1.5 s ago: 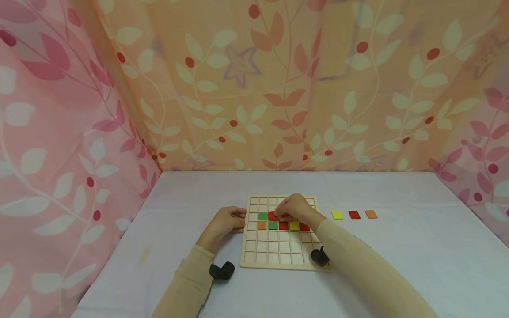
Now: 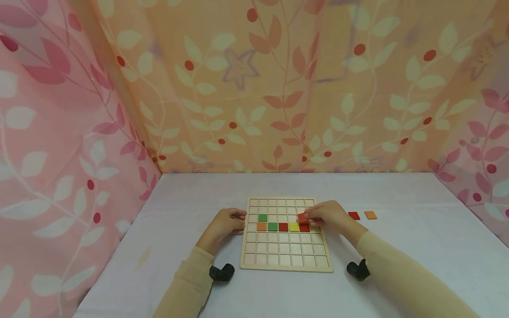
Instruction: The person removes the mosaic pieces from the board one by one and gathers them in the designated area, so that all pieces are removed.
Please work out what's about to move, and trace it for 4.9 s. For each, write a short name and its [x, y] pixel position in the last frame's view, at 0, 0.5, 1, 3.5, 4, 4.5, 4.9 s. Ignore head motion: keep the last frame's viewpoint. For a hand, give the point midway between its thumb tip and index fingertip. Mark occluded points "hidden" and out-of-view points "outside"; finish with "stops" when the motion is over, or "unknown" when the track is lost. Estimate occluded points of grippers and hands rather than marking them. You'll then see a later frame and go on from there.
red square mosaic tile: [302, 218] [319, 216] [332, 217] hidden hidden [385, 214] [385, 214]
right hand: [304, 214] [320, 214] [333, 214] unknown

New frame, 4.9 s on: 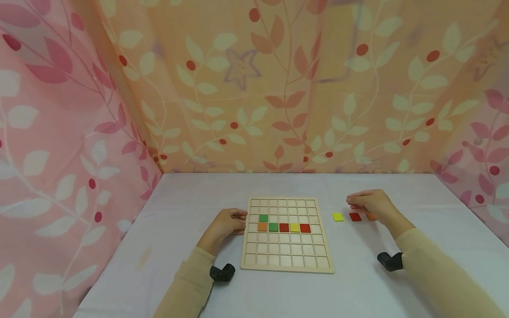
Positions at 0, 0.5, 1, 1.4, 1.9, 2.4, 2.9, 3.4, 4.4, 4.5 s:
right hand: [348, 200] [321, 203] [296, 208] [285, 209] [275, 210] [268, 214] [265, 216] stops

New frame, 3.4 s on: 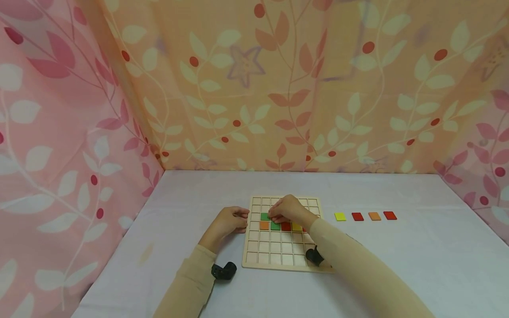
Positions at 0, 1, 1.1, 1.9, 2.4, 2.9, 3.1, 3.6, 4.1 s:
green square mosaic tile: [266, 216] [265, 216] [265, 216] [280, 213] [303, 210] [320, 209] [329, 210] [343, 209] [358, 207]
right hand: [267, 215] [265, 214] [265, 214] [280, 210] [305, 207] [323, 207] [331, 207] [345, 206] [360, 205]

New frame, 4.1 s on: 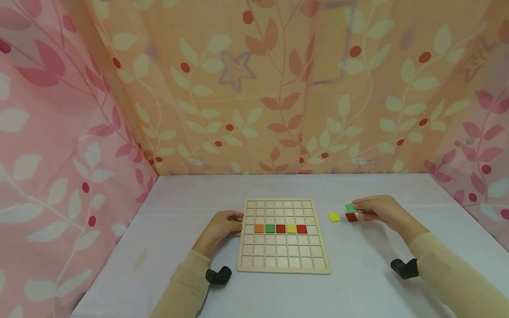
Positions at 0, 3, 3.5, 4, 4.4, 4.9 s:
green square mosaic tile: [351, 208] [396, 214] stops
right hand: [352, 206] [388, 204] [356, 206] [332, 207] [317, 209] [299, 212]

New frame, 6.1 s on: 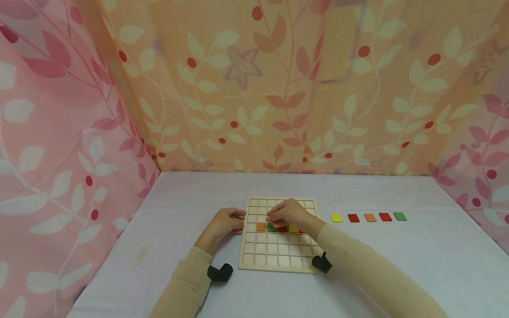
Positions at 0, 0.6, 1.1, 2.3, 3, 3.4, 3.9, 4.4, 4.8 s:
orange square mosaic tile: [261, 227] [261, 227] [261, 227] [261, 227] [265, 225] [276, 225] [299, 226] [317, 227] [328, 227]
right hand: [266, 219] [261, 220] [260, 222] [259, 224] [264, 222] [275, 222] [298, 222] [317, 224] [329, 224]

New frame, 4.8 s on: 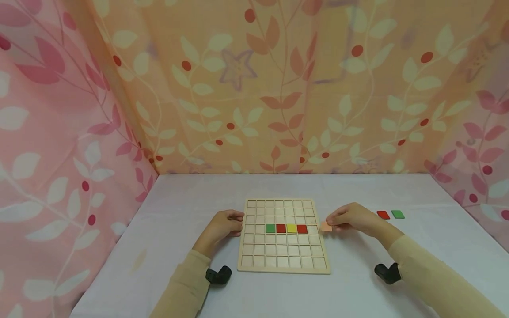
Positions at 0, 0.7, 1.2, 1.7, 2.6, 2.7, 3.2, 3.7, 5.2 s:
orange square mosaic tile: [326, 226] [339, 229] stops
right hand: [327, 224] [339, 227] [340, 228] [340, 228] [325, 218] [319, 218] [298, 221] [281, 224] [271, 226]

